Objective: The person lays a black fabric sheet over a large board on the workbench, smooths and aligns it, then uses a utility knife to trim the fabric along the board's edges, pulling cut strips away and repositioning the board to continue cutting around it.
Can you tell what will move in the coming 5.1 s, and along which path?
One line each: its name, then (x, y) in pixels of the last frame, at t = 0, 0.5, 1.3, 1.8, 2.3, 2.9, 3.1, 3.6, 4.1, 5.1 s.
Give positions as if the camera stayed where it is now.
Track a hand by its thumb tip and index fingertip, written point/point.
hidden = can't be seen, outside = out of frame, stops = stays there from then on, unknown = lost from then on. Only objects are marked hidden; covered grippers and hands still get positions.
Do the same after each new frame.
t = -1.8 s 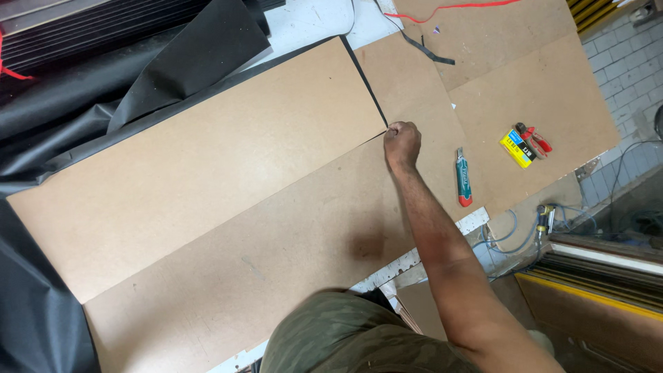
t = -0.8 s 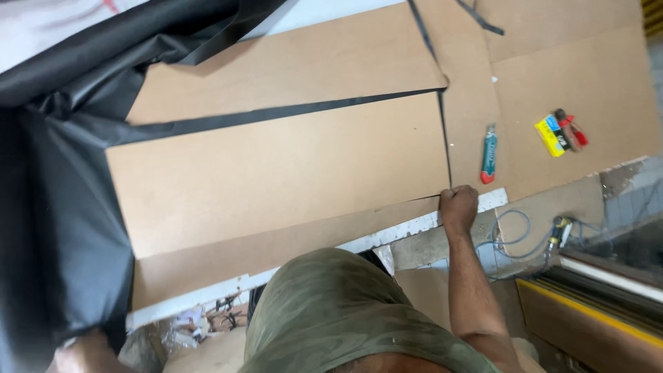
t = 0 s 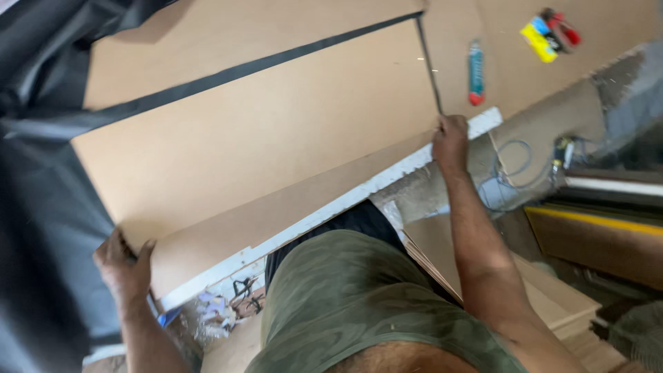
large tan rectangular board: (264, 132) (262, 123) (265, 128) (288, 120) (291, 115) (285, 119) (267, 126) (265, 128) (267, 127) (246, 146)
black fabric sheet with roll: (36, 176) (26, 237) stops
teal and red utility knife: (476, 73) (476, 73) (476, 73) (476, 73) (476, 73) (476, 73) (476, 73) (476, 73) (476, 73) (304, 70)
left hand: (155, 240)/(119, 224) (162, 231)/(125, 217) (168, 225)/(138, 214) (147, 233)/(107, 220) (151, 235)/(115, 222) (154, 235)/(118, 225) (156, 237)/(122, 226) (155, 235)/(126, 226) (157, 233)/(130, 228) (155, 157)/(80, 158)
right hand: (435, 126)/(436, 114) (438, 132)/(443, 117) (445, 127)/(449, 118) (443, 131)/(441, 126) (437, 123)/(439, 119) (445, 127)/(443, 122) (447, 124)/(449, 117) (449, 125)/(453, 118) (450, 126)/(453, 119) (297, 67)/(295, 70)

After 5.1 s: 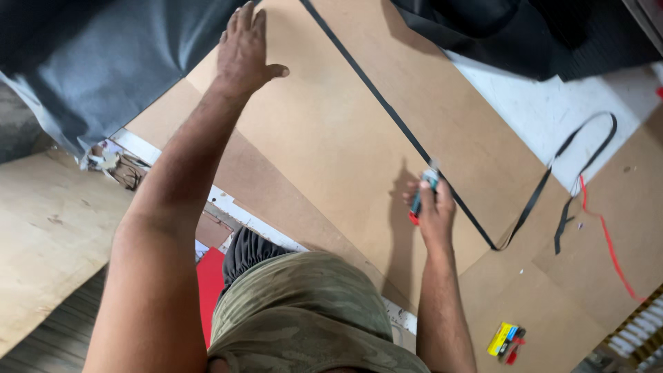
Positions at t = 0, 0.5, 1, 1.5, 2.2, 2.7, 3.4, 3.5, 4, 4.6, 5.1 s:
black fabric sheet with roll: (124, 52) (182, 20) (182, 12) (164, 35) stops
teal and red utility knife: (424, 191) outside outside (303, 4) (306, 8) (382, 107) (395, 125) (410, 144) (501, 263) (506, 290) (376, 316)
left hand: (291, 78)/(261, 6) (282, 76)/(265, 2) (280, 77)/outside (277, 72)/outside (276, 70)/outside (283, 84)/outside (390, 203)/(397, 169) (387, 203)/(400, 167) (395, 225)/(401, 172) (392, 221)/(402, 168) (385, 225)/(392, 189)
right hand: (425, 186)/(420, 181) outside outside (304, 14)/outside (304, 11)/outside (379, 106)/(372, 90) (400, 129)/(390, 112) (410, 146)/(403, 131) (498, 262)/(492, 245) (502, 288)/(515, 279) (372, 310)/(382, 305)

